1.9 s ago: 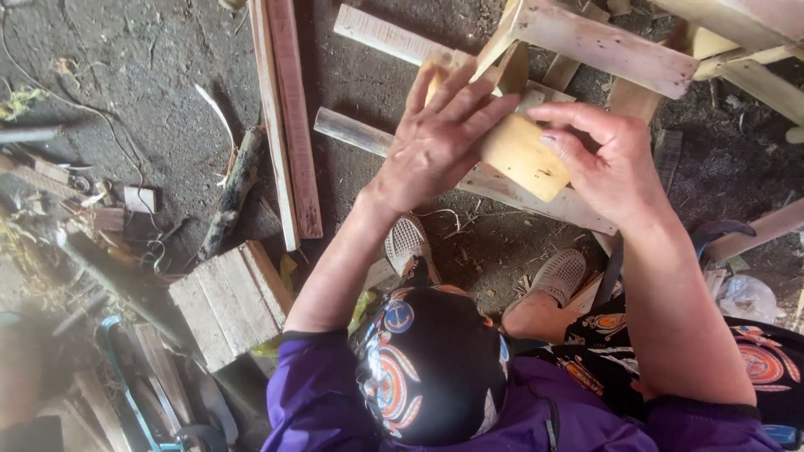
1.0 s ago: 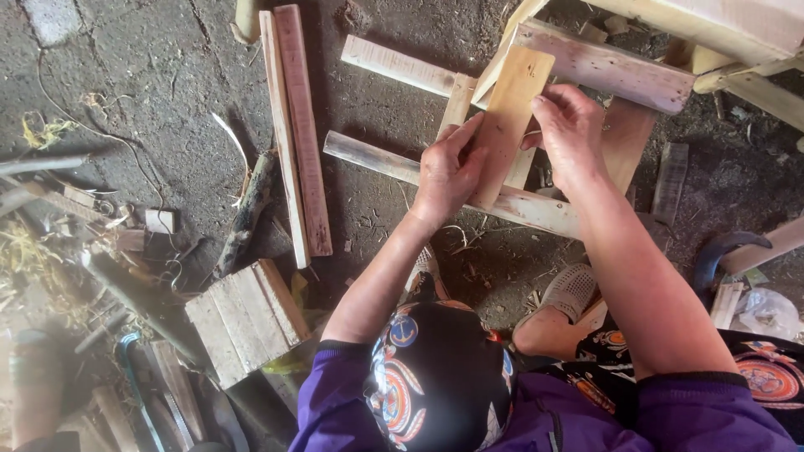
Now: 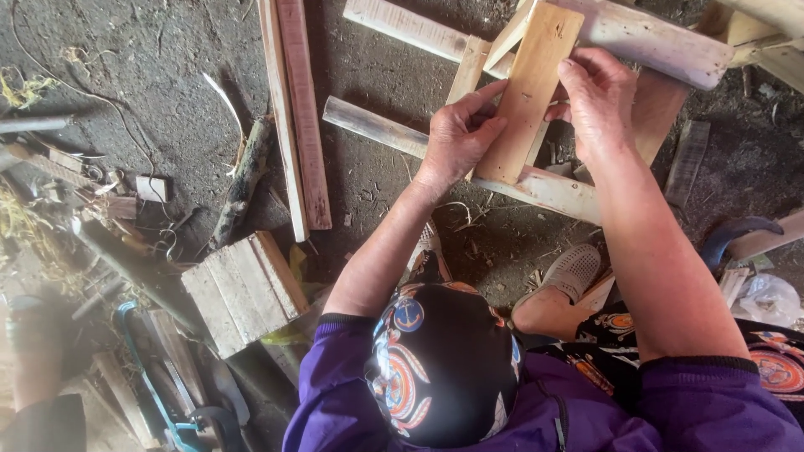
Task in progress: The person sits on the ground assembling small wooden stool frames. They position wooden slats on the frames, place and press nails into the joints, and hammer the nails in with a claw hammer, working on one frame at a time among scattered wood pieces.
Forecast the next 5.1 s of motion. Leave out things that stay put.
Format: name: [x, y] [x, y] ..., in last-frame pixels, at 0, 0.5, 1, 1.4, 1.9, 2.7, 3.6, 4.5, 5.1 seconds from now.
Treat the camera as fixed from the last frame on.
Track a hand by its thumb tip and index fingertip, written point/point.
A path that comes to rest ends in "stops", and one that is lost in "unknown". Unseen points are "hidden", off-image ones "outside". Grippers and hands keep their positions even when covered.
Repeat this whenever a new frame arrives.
short yellowish wooden slat: [529, 93] [531, 89] [532, 92] [533, 92] [527, 91] [534, 84] [550, 83] [527, 77] [472, 84]
left hand: [500, 126]/[503, 83] [506, 123]/[502, 78] [507, 124]/[504, 80] [507, 123]/[503, 79] [505, 124]/[504, 74] [503, 118]/[506, 69] [518, 115]/[523, 66] [500, 103]/[494, 53] [506, 76]/[448, 8]
right hand: [561, 64]/[560, 55] [562, 61]/[563, 56] [560, 68]/[565, 55] [560, 65]/[564, 55] [557, 67]/[559, 58] [566, 62]/[564, 54] [589, 59]/[587, 56] [579, 53]/[569, 54] [666, 117]/[660, 94]

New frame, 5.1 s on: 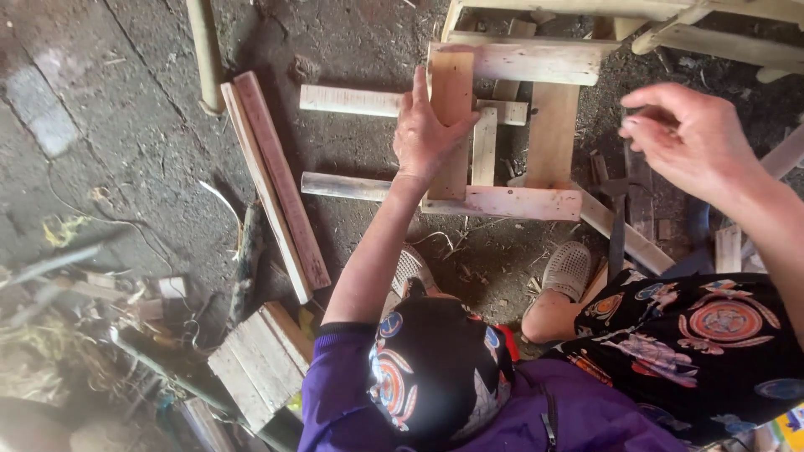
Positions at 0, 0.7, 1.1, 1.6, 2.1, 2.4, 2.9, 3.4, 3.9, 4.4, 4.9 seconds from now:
short yellowish wooden slat: [450, 123] [438, 88] [540, 67] [728, 218] [607, 231] [594, 228] [594, 214] [602, 213] [595, 218] [602, 215] [607, 213]
left hand: [480, 111]/[416, 63] [462, 99]/[428, 50] [563, 69]/[555, 28] [740, 248]/[732, 198] [605, 251]/[605, 216] [591, 247]/[593, 214] [592, 234]/[594, 196] [600, 232]/[599, 196] [598, 234]/[594, 199] [599, 234]/[603, 199] [605, 231]/[606, 195]
right hand: [637, 124]/[627, 104] [728, 181]/[723, 163] [716, 267]/[714, 258] [609, 255]/[618, 250] [681, 365]/[684, 362] [712, 301]/[710, 295] [699, 288]/[709, 286] [704, 302]/[711, 301] [707, 307]/[710, 309] [704, 258]/[709, 255] [675, 195]/[678, 191]

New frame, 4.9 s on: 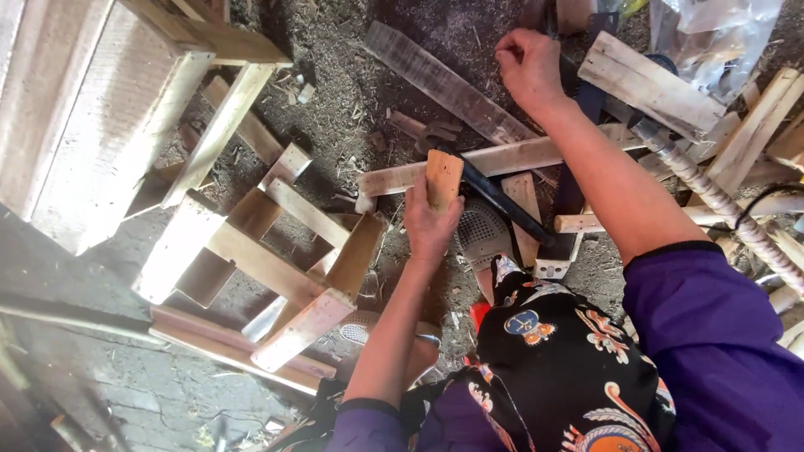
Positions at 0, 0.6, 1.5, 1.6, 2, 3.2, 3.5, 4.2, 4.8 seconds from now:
short yellowish wooden slat: [442, 183] [432, 180] [402, 111] [399, 106] [413, 99] [407, 120] [405, 122] [416, 120] [403, 131]
left hand: [459, 200]/[424, 168] [448, 196]/[413, 170] [418, 119]/[390, 68] [412, 115]/[388, 62] [425, 102]/[416, 53] [454, 75]/[448, 56] [456, 71]/[451, 57] [452, 67]/[452, 61] [438, 73]/[433, 63]
right hand: [502, 54]/[499, 49] [515, 59]/[511, 47] [495, 57]/[486, 49] [489, 59]/[481, 52] [489, 54]/[484, 41] [458, 62]/[450, 55] [459, 64]/[448, 57] [477, 169]/[482, 152] [491, 128]/[469, 83]

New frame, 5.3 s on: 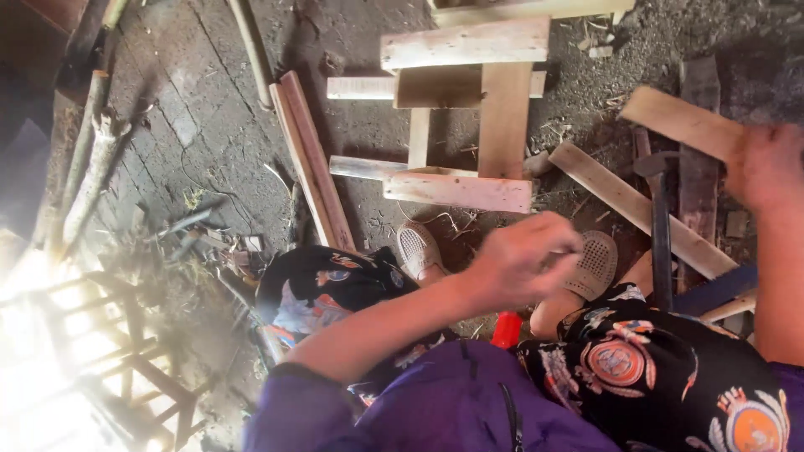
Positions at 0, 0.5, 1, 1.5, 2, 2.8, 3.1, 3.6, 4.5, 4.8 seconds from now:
short yellowish wooden slat: [697, 128] outside [446, 164] [407, 170] [415, 162] [400, 157] [402, 172] [402, 174] [406, 174] [433, 156]
small metal nail: hidden hidden [335, 237] [353, 257] hidden hidden hidden hidden [356, 97] [384, 87]
left hand: [569, 254]/[570, 254] [349, 212]/[350, 181] [333, 245]/[337, 247] [353, 266]/[353, 262] [375, 255]/[377, 257] [354, 192]/[354, 190] [357, 127]/[360, 121] [342, 128]/[366, 122] [354, 115]/[348, 108] [390, 126]/[386, 106]
right hand: [745, 153]/[753, 136] outside [472, 134]/[439, 117] [409, 118]/[369, 126] [408, 106]/[372, 118] [402, 100]/[376, 94] [375, 124]/[350, 112] [371, 101]/[373, 101] [369, 95]/[361, 94] [393, 81]/[384, 83]

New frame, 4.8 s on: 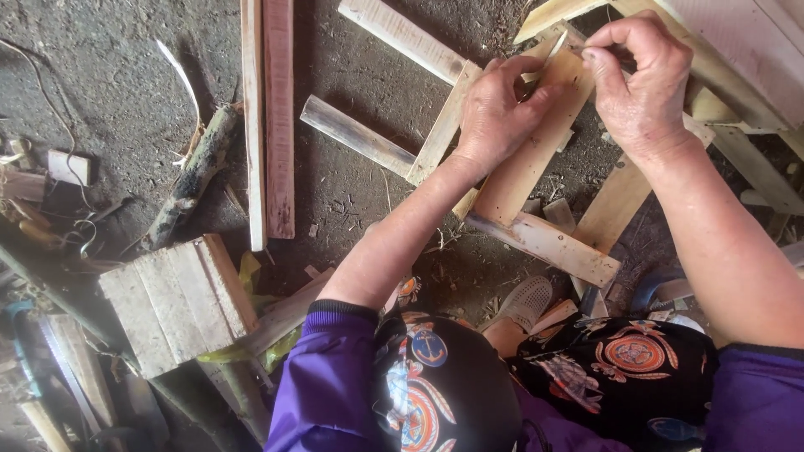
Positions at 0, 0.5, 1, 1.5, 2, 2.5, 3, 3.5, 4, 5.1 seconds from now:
short yellowish wooden slat: [536, 136] [533, 142] [536, 151] [542, 140] [535, 139] [535, 138] [534, 143] [520, 126] stops
short brown wooden board: [440, 116] [440, 116] [440, 116] [440, 116] [440, 116] [440, 116] [440, 116] [440, 116] [436, 118] [490, 63]
small metal nail: [579, 49] [577, 64] [580, 64] [594, 51] [599, 50] [608, 50] [619, 47] [641, 63] [629, 71] [594, 79]
left hand: [557, 90]/[540, 65] [556, 95]/[550, 102] [556, 97]/[559, 99] [548, 140]/[547, 106] [528, 151]/[533, 125] [532, 148]/[536, 124] [496, 134]/[506, 118] [416, 108]/[391, 83] [413, 98]/[408, 94] [480, 84]/[486, 74]
right hand: [590, 48]/[594, 46] [586, 59]/[590, 62] [592, 61]/[594, 65] [605, 46]/[601, 42] [613, 44]/[616, 45] [623, 47]/[626, 50] [635, 47]/[632, 43] [656, 61]/[671, 48] [647, 66]/[653, 67] [605, 77]/[613, 76]

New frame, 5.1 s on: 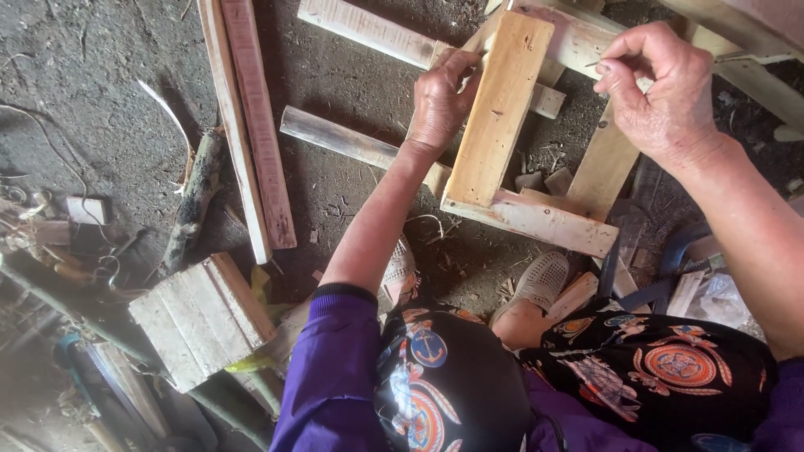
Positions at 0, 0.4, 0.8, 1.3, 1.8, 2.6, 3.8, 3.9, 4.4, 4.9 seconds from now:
short yellowish wooden slat: [500, 109] [500, 109] [520, 110] [522, 114] [519, 115] [517, 114] [536, 128] [532, 142] [532, 105] [496, 131]
short brown wooden board: [477, 50] [490, 50] [490, 59] [489, 73] [489, 73] [489, 73] [489, 73] [489, 73] hidden hidden
small metal nail: [593, 63] [592, 56] [602, 30] [570, 22] [564, 25] [568, 20] hidden hidden hidden hidden
left hand: [478, 73]/[483, 63] [484, 77]/[482, 50] [497, 108]/[499, 71] [508, 111]/[513, 71] [507, 110]/[514, 71] [508, 108]/[515, 67] [548, 126]/[568, 85] [547, 131]/[571, 105] [505, 131]/[500, 84] [486, 82]/[490, 56]
right hand: [606, 60]/[613, 59] [604, 55]/[613, 51] [614, 26]/[618, 28] [584, 21]/[587, 21] [578, 22]/[581, 22] [583, 21]/[584, 19] [583, 18]/[577, 21] [585, 36]/[580, 41] [607, 85]/[607, 92] [596, 62]/[607, 51]

